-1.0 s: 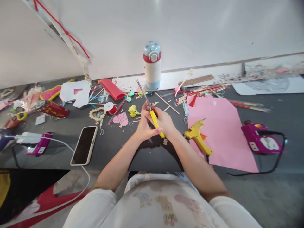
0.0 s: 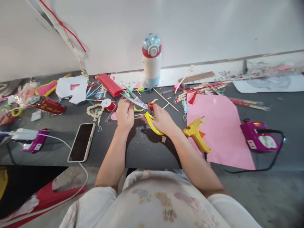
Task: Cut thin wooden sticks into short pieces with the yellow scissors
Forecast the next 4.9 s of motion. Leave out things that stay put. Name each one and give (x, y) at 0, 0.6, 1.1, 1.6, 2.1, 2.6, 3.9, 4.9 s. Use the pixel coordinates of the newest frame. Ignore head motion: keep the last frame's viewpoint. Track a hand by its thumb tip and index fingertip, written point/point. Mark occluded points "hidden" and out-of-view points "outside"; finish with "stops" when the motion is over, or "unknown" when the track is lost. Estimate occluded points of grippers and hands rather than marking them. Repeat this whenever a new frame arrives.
thin wooden stick: (132, 101) (133, 100) (140, 93) (138, 94) (135, 97) (132, 103) (138, 94) (132, 101)
left hand: (132, 103)/(134, 107) (133, 102)/(135, 104) (157, 129)/(154, 103) (158, 128)/(152, 103) (136, 107)/(129, 93) (132, 104)/(134, 107) (159, 128)/(150, 101) (134, 104)/(134, 103)

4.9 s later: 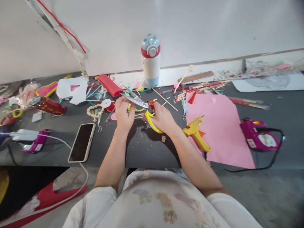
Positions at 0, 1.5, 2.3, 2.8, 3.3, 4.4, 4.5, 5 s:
thin wooden stick: (132, 101) (142, 92) hidden hidden hidden hidden hidden hidden
left hand: (134, 104)/(134, 103) (147, 115)/(143, 97) (156, 123)/(152, 103) (158, 128)/(153, 98) (158, 128)/(152, 100) (157, 128)/(152, 102) (158, 128)/(152, 101) (143, 120)/(137, 93)
right hand: (143, 115)/(150, 108) (144, 110)/(149, 113) (142, 116)/(143, 113) (141, 115)/(144, 113) unknown

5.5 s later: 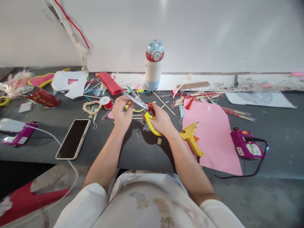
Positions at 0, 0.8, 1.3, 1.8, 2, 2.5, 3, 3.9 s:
left hand: (134, 102)/(134, 102) (133, 102)/(135, 103) (156, 131)/(151, 101) (159, 131)/(150, 103) (159, 130)/(151, 103) (155, 131)/(151, 101) (134, 103)/(134, 101) (132, 103)/(134, 107)
right hand: (145, 116)/(147, 111) (142, 116)/(148, 114) (145, 110)/(147, 114) (144, 111)/(144, 113) (144, 110)/(145, 114) (144, 110)/(146, 113) (142, 114)/(149, 108) (140, 116)/(147, 110)

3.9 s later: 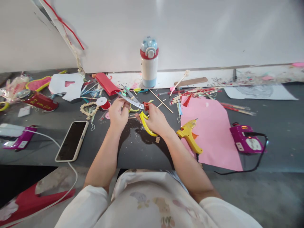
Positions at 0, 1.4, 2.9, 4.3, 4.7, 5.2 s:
thin wooden stick: (124, 104) hidden (125, 106) (141, 91) stops
left hand: (128, 102)/(130, 106) (157, 129)/(142, 99) (128, 103)/(131, 105) (154, 127)/(147, 100) (152, 121)/(147, 98) (151, 123)/(148, 100)
right hand: (137, 115)/(144, 109) (140, 108)/(141, 113) (139, 114)/(145, 110) (139, 111)/(142, 114) (138, 114)/(138, 111) (137, 111)/(139, 114)

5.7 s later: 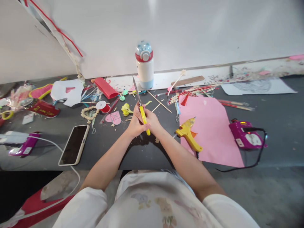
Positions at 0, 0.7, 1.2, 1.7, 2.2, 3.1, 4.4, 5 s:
yellow and red handled scissors: (141, 104) (141, 106) (141, 106) (139, 109) (138, 109) (137, 111) (142, 106) (141, 106)
thin wooden stick: (139, 92) (139, 92) (135, 95) (121, 106) (119, 107) (120, 105) hidden hidden
left hand: (150, 126)/(144, 102) (150, 130)/(144, 103) (129, 107)/(127, 94) (125, 103)/(125, 105) (124, 104)/(126, 106) (125, 103)/(128, 106) (153, 127)/(146, 103) (138, 122)/(137, 98)
right hand: (137, 113)/(139, 115) (136, 113)/(140, 118) (137, 114)/(142, 114) (136, 117)/(142, 114) (134, 118)/(141, 114) (134, 119)/(142, 118) (138, 112)/(141, 117) (137, 112)/(142, 115)

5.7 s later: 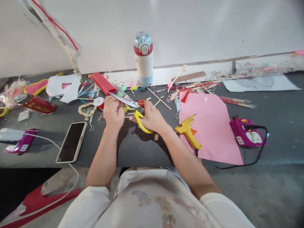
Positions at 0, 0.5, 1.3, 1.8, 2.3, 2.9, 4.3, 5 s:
yellow and red handled scissors: (137, 106) (148, 97) (149, 96) (144, 100) (135, 107) (135, 108) (136, 107) (140, 103)
left hand: (124, 102)/(125, 105) (140, 108)/(140, 119) (150, 117)/(147, 125) (129, 102)/(127, 98) (123, 101)/(123, 100) (122, 100)/(124, 102) (124, 98)/(124, 97) (149, 129)/(146, 99)
right hand: (131, 118)/(139, 104) (142, 102)/(150, 100) (141, 105)/(151, 100) (140, 109)/(145, 107) (133, 118)/(138, 113) (132, 118)/(138, 115) (132, 114)/(140, 114) (135, 109)/(140, 110)

